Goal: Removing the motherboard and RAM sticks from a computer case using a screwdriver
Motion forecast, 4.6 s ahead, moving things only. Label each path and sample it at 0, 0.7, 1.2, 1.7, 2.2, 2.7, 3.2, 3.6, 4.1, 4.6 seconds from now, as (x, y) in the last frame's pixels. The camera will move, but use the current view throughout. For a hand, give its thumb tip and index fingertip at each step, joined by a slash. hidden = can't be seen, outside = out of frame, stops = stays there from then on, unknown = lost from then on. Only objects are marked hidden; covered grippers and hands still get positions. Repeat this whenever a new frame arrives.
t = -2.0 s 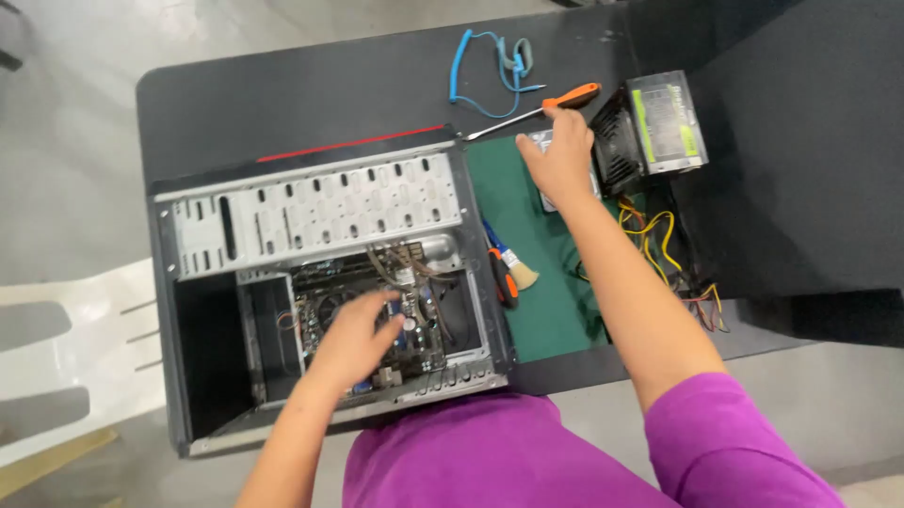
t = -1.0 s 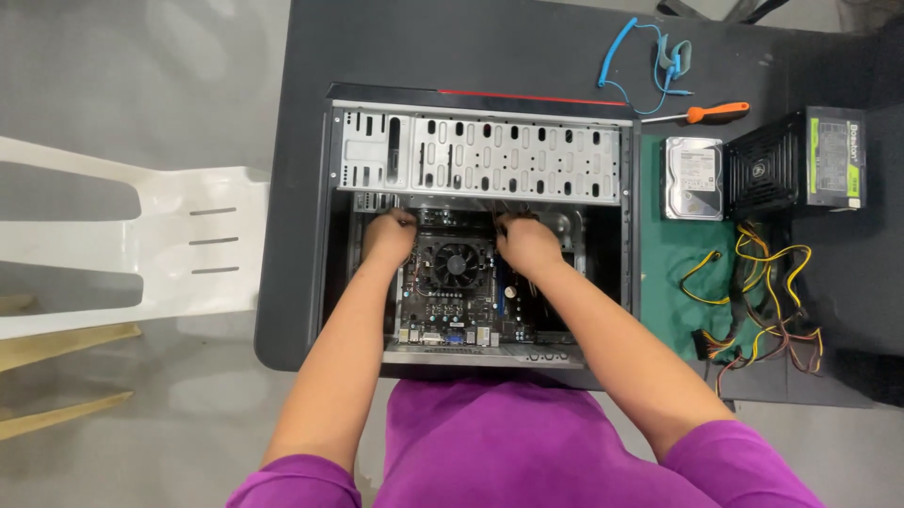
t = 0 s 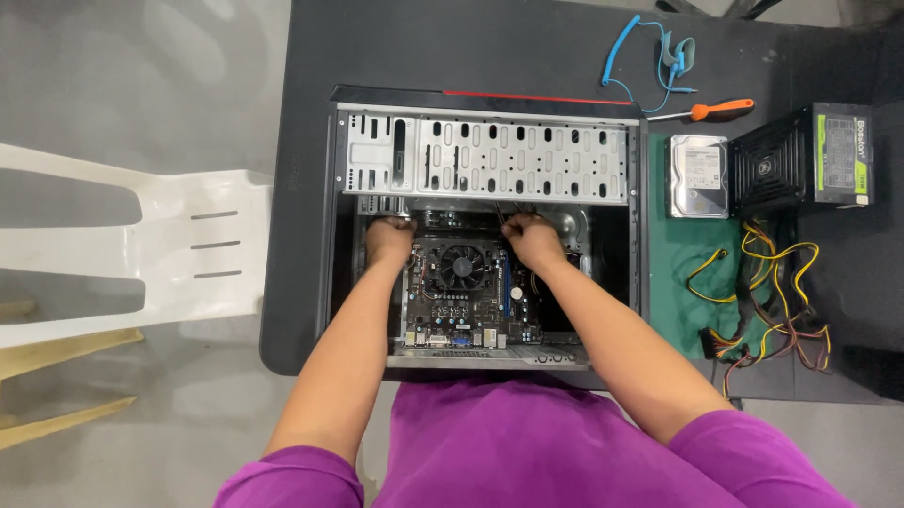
green RAM stick: (459, 231) (459, 232) (458, 231) (458, 232) (455, 235) (484, 231) (674, 194) (682, 185) stops
left hand: (411, 227)/(412, 227) (411, 227)/(409, 227) (406, 225)/(411, 225) (408, 227)/(410, 227) (402, 234)/(411, 227) (410, 231)/(411, 223) (455, 250)/(441, 236) (456, 263)/(441, 242) (449, 264)/(433, 242) (465, 270)/(456, 245)
right hand: (506, 229)/(506, 228) (505, 230)/(505, 229) (507, 230)/(504, 228) (511, 232)/(507, 231) (491, 237)/(491, 228) (528, 239)/(527, 231) (653, 223)/(650, 222) (649, 211)/(652, 209) (633, 210)/(645, 201) (632, 210)/(635, 191)

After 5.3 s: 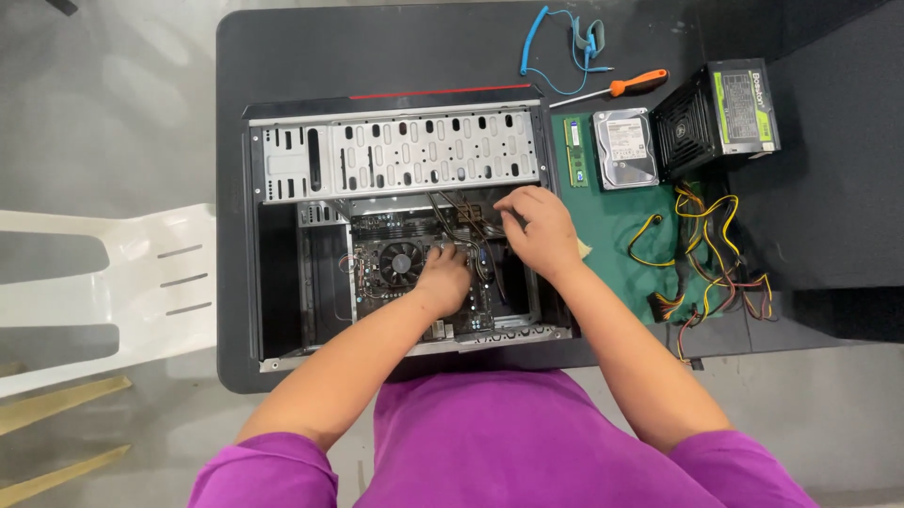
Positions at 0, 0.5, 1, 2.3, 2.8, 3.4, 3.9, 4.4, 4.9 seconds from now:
left hand: (460, 284)/(462, 279) (459, 291)/(464, 280) (452, 286)/(462, 279) (454, 287)/(459, 276) (460, 288)/(461, 274) (463, 274)/(465, 280) (455, 260)/(457, 260) (462, 273)/(466, 274) (464, 274)/(463, 279)

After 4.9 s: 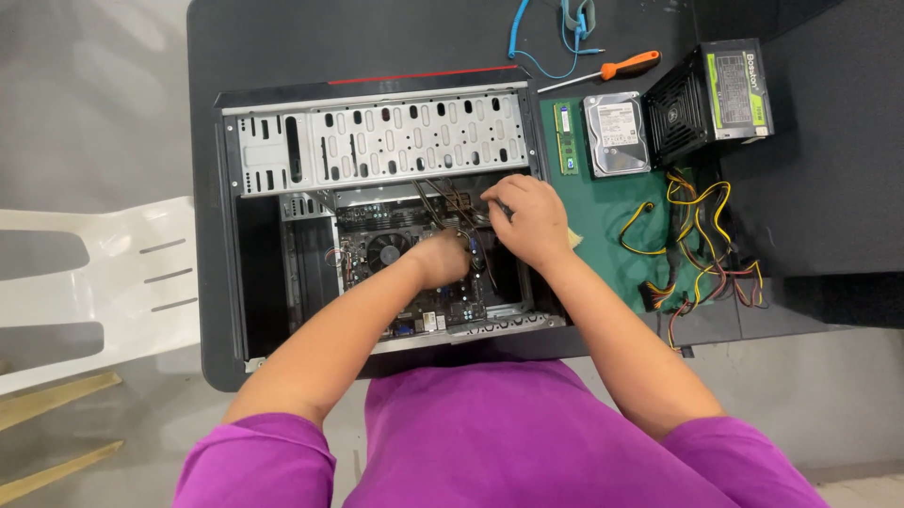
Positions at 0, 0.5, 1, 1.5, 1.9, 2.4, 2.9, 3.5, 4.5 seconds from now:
silver coin cell battery: hidden hidden hidden hidden hidden hidden (525, 161) (546, 127) (547, 107)
left hand: (453, 266)/(453, 272) (444, 237)/(449, 231) (396, 231)/(401, 226) (404, 241)/(407, 233) (401, 239)/(406, 234) (400, 240)/(405, 234) (403, 243)/(407, 238) (423, 275)/(426, 273) (384, 258)/(374, 222)
right hand: (491, 199)/(486, 196) (475, 230)/(474, 227) (451, 281)/(456, 267) (447, 276)/(452, 260) (454, 280)/(459, 266) (442, 268)/(457, 259) (531, 160)/(530, 154) (549, 125)/(549, 128) (566, 97)/(562, 88)

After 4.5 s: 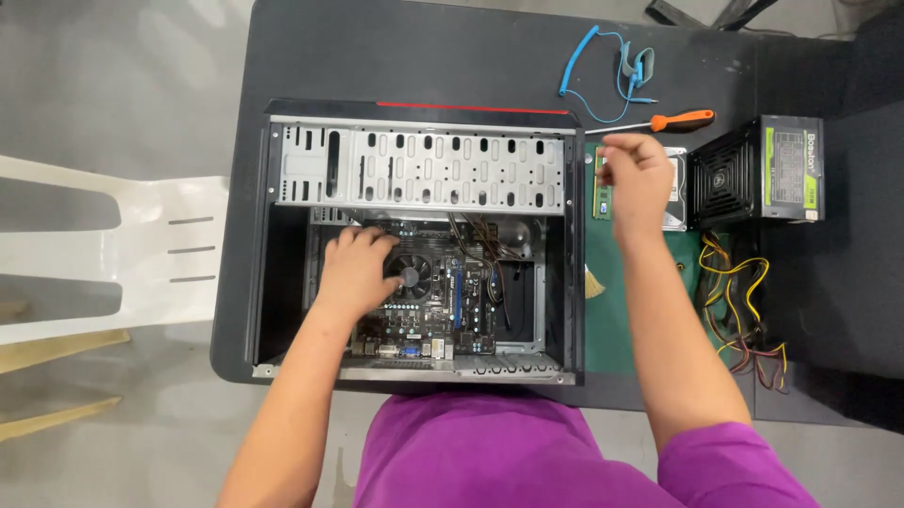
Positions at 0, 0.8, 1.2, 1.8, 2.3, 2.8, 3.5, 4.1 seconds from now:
left hand: (399, 280)/(395, 242) (360, 265)/(354, 254) (354, 260)/(356, 260) (361, 256)/(362, 259) (365, 291)/(374, 273) (378, 283)/(378, 273) (377, 282)/(378, 277) (370, 286)/(378, 276)
right hand: (610, 152)/(607, 142) (444, 294)/(445, 273) (444, 287)/(444, 267) (446, 289)/(447, 265) (444, 290)/(448, 262) (430, 273)/(442, 257) (439, 288)/(441, 283) (453, 289)/(451, 279)

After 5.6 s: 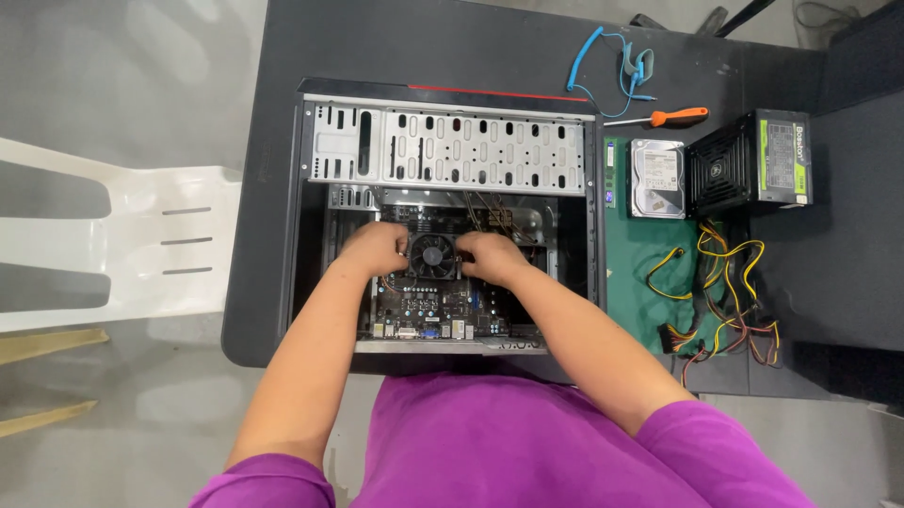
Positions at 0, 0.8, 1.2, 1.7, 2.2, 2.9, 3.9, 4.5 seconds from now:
black CPU cooler fan: (432, 255) (433, 256) (437, 254) (443, 248) (479, 282) (612, 290) (694, 198) (616, 189)
left hand: (404, 265)/(401, 258) (402, 265)/(402, 259) (409, 262)/(407, 256) (437, 246)/(417, 234) (466, 272)/(440, 287) (604, 278)/(582, 295) (616, 247)/(590, 238) (641, 182)/(599, 180)
right hand: (464, 266)/(457, 250) (462, 270)/(455, 249) (462, 268)/(458, 252) (467, 258)/(459, 234) (500, 288)/(505, 279) (642, 271)/(641, 264) (718, 193)/(712, 187) (634, 196)/(629, 183)

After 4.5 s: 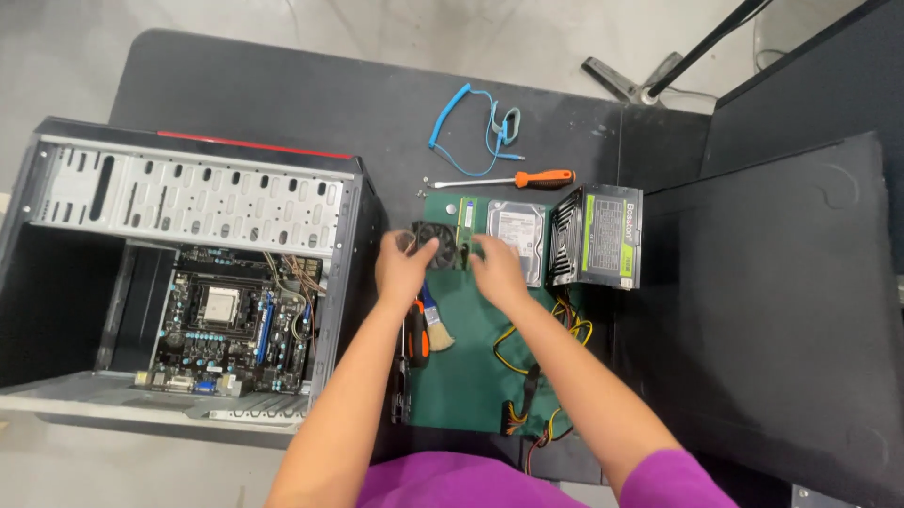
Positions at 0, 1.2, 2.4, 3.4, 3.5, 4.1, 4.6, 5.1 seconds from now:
black CPU cooler fan: (438, 246) (446, 238) (473, 253) (443, 241) stops
left hand: (440, 242)/(408, 236) (432, 230)/(421, 231) (423, 223)/(444, 232) (407, 237)/(415, 247) (410, 234)/(420, 243) (420, 241)/(427, 254) (427, 246)/(406, 237) (435, 248)/(412, 235)
right hand: (471, 254)/(470, 239) (463, 267)/(469, 231) (475, 259)/(479, 230) (444, 238)/(464, 231) (445, 238)/(464, 229) (458, 260)/(471, 225) stops

